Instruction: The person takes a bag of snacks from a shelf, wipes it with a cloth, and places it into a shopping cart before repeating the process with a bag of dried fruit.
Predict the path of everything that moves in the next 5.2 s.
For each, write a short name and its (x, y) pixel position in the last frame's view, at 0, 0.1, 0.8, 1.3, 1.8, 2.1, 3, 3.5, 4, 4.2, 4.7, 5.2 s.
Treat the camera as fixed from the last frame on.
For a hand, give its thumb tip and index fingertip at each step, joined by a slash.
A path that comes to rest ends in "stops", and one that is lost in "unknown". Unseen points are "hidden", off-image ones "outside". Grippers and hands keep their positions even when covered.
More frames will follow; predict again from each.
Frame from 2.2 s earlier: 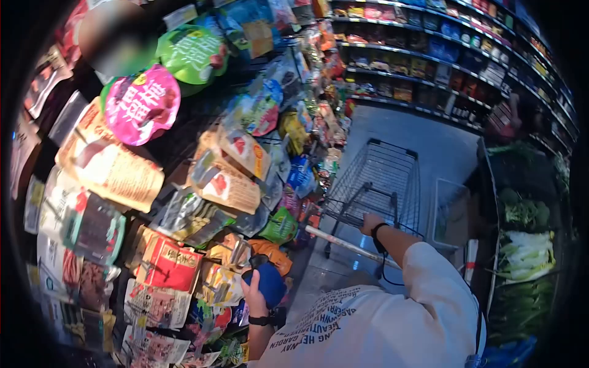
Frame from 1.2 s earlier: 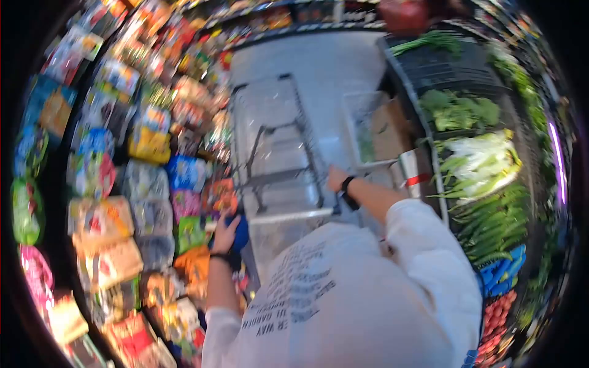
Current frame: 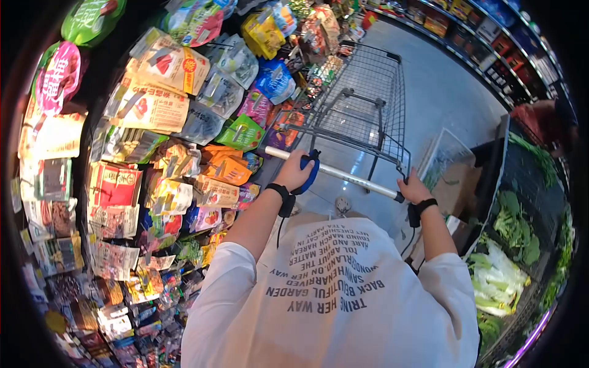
metal wire shopping cart: (357, 112) (358, 111) (326, 110) stops
blue cleaning cloth: (308, 171) (306, 172) (303, 162) (300, 159) (313, 173) (300, 160) (304, 158) stops
left hand: (312, 162)/(306, 155) (310, 160)/(303, 153) (269, 152)/(283, 148) (269, 174)/(276, 150) (285, 183)/(285, 174) (275, 174)/(278, 168) (248, 225)/(248, 225) (245, 213)/(248, 212) (211, 224)/(213, 235) (187, 236)/(194, 235) (170, 261)/(172, 250) (166, 241)/(170, 228)
right hand: (402, 178)/(412, 168) (403, 173)/(411, 158) (303, 167)/(297, 138) (292, 146)/(297, 118) (325, 151)/(325, 143) (310, 142)/(316, 128) (318, 173)/(308, 158) (309, 168)/(310, 138) (94, 66)/(74, 57) unknown

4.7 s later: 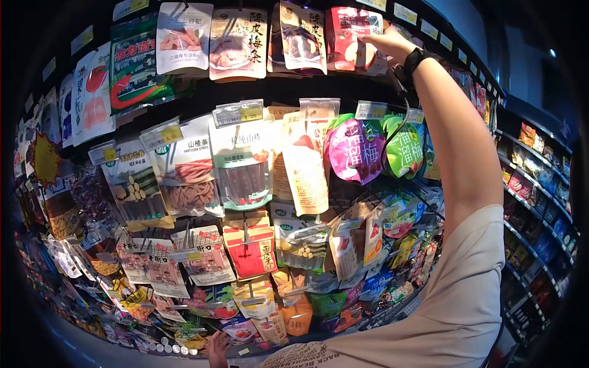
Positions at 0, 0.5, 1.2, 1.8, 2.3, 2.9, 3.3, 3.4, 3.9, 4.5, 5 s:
pair of red dried apple bags: (354, 40) (346, 42) (369, 35) (428, 189) (438, 328) (448, 321) (410, 328) (405, 330) stops
left hand: (210, 337)/(218, 331) (225, 323)/(239, 319) (256, 321)/(263, 319) (396, 253)/(381, 201) (441, 327)/(447, 312) (455, 311)/(453, 308) (411, 325)/(410, 324) (405, 327)/(403, 326) (396, 335)/(396, 333) (420, 326)/(421, 322) outside
right hand: (358, 34)/(375, 32) (347, 32)/(345, 35) (383, 21)/(373, 22) (437, 195)/(439, 181) (446, 330)/(453, 318) (461, 328)/(466, 324) outside outside outside (486, 275)/(487, 273) (372, 45)/(367, 43)

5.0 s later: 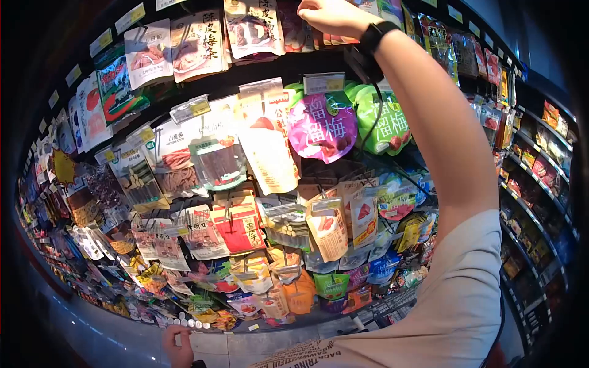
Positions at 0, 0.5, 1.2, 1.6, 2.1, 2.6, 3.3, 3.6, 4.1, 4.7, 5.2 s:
red dried apple bag: (296, 32) hidden hidden (303, 26) (308, 11) (394, 143) (431, 360) (451, 335) (416, 335) (395, 327) (395, 327)
left hand: (186, 331)/(185, 331) (180, 291)/(177, 288) (177, 269)/(176, 268) (184, 256)/(181, 253) (229, 253)/(229, 250) unknown
right hand: (305, 14)/(307, 14) (293, 24)/(299, 29) (312, 13)/(314, 18) outside outside unknown

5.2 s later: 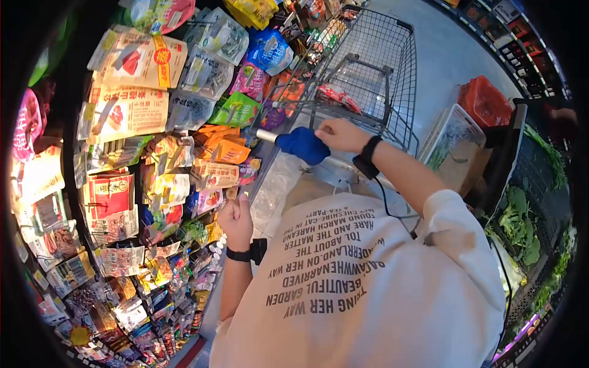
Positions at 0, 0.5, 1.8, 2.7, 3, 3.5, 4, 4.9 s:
blue cleaning cloth: (303, 144) (293, 146) (276, 145) (223, 254) (234, 247) (216, 246) (229, 255) (257, 232)
left hand: (242, 193)/(235, 217) (233, 171)/(220, 178) (223, 160)/(233, 148) (199, 272)/(210, 255) (210, 268)/(207, 249) (185, 260)/(193, 247) (210, 277)/(219, 253) (263, 232)/(256, 223)
right hand: (318, 137)/(323, 130) (296, 156)/(289, 144) (278, 152)/(266, 118) (211, 273)/(196, 252) (229, 270)/(223, 241) (226, 271)/(215, 265) (210, 273)/(189, 266) (353, 90)/(362, 85)

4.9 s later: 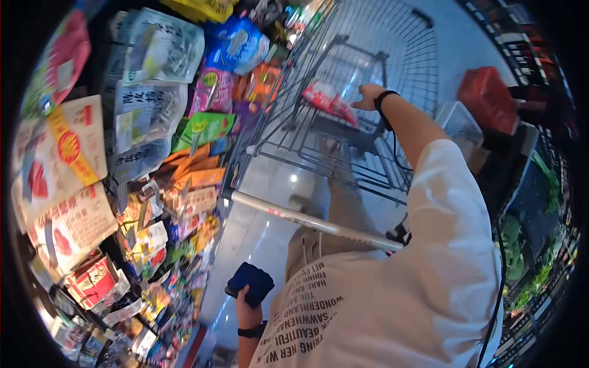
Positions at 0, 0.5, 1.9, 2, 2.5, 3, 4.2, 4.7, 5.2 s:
blue cleaning cloth: (250, 283) (253, 289) (315, 358) (317, 357) (267, 366) outside (431, 366) outside outside
red dried apple bag: (333, 101) (329, 104) outside outside outside outside outside outside outside
left hand: (258, 295)/(249, 285) (247, 295)/(253, 286) (308, 362)/(317, 349) (311, 360)/(319, 348) outside/(271, 366) outside (426, 365)/(435, 364) outside outside
right hand: (353, 107)/(363, 97) (352, 121)/(350, 117) outside/(333, 366) outside/(340, 367) (296, 364)/(300, 367) outside (415, 366)/(435, 358) (408, 366)/(427, 364) outside

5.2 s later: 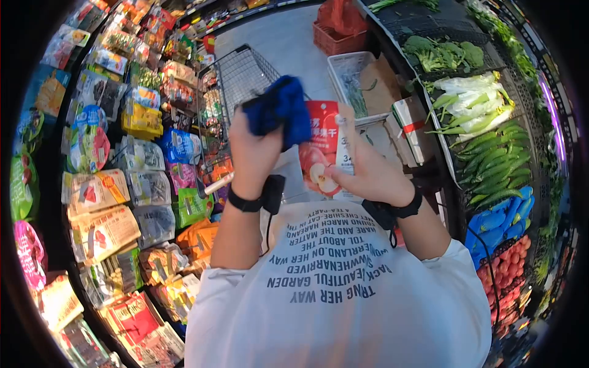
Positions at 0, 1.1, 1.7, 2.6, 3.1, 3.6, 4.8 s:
blue cleaning cloth: (278, 112) (372, 85) (398, 146) (361, 139) (376, 102) (365, 123) (342, 112)
red dried apple bag: (327, 150) (398, 125) (404, 90) (392, 153) (403, 149) (402, 125) (393, 110)
left hand: (290, 126)/(286, 102) (373, 114)/(379, 75) (396, 161)/(399, 124) (356, 145)/(366, 120) (387, 100)/(379, 86) (378, 119)/(365, 102) (363, 124)/(356, 107)
right hand: (330, 169)/(327, 123) (400, 138)/(387, 111) (404, 106)/(394, 91) (388, 173)/(387, 151) (413, 131)/(398, 107) (408, 104)/(396, 90) (407, 87)/(407, 81)

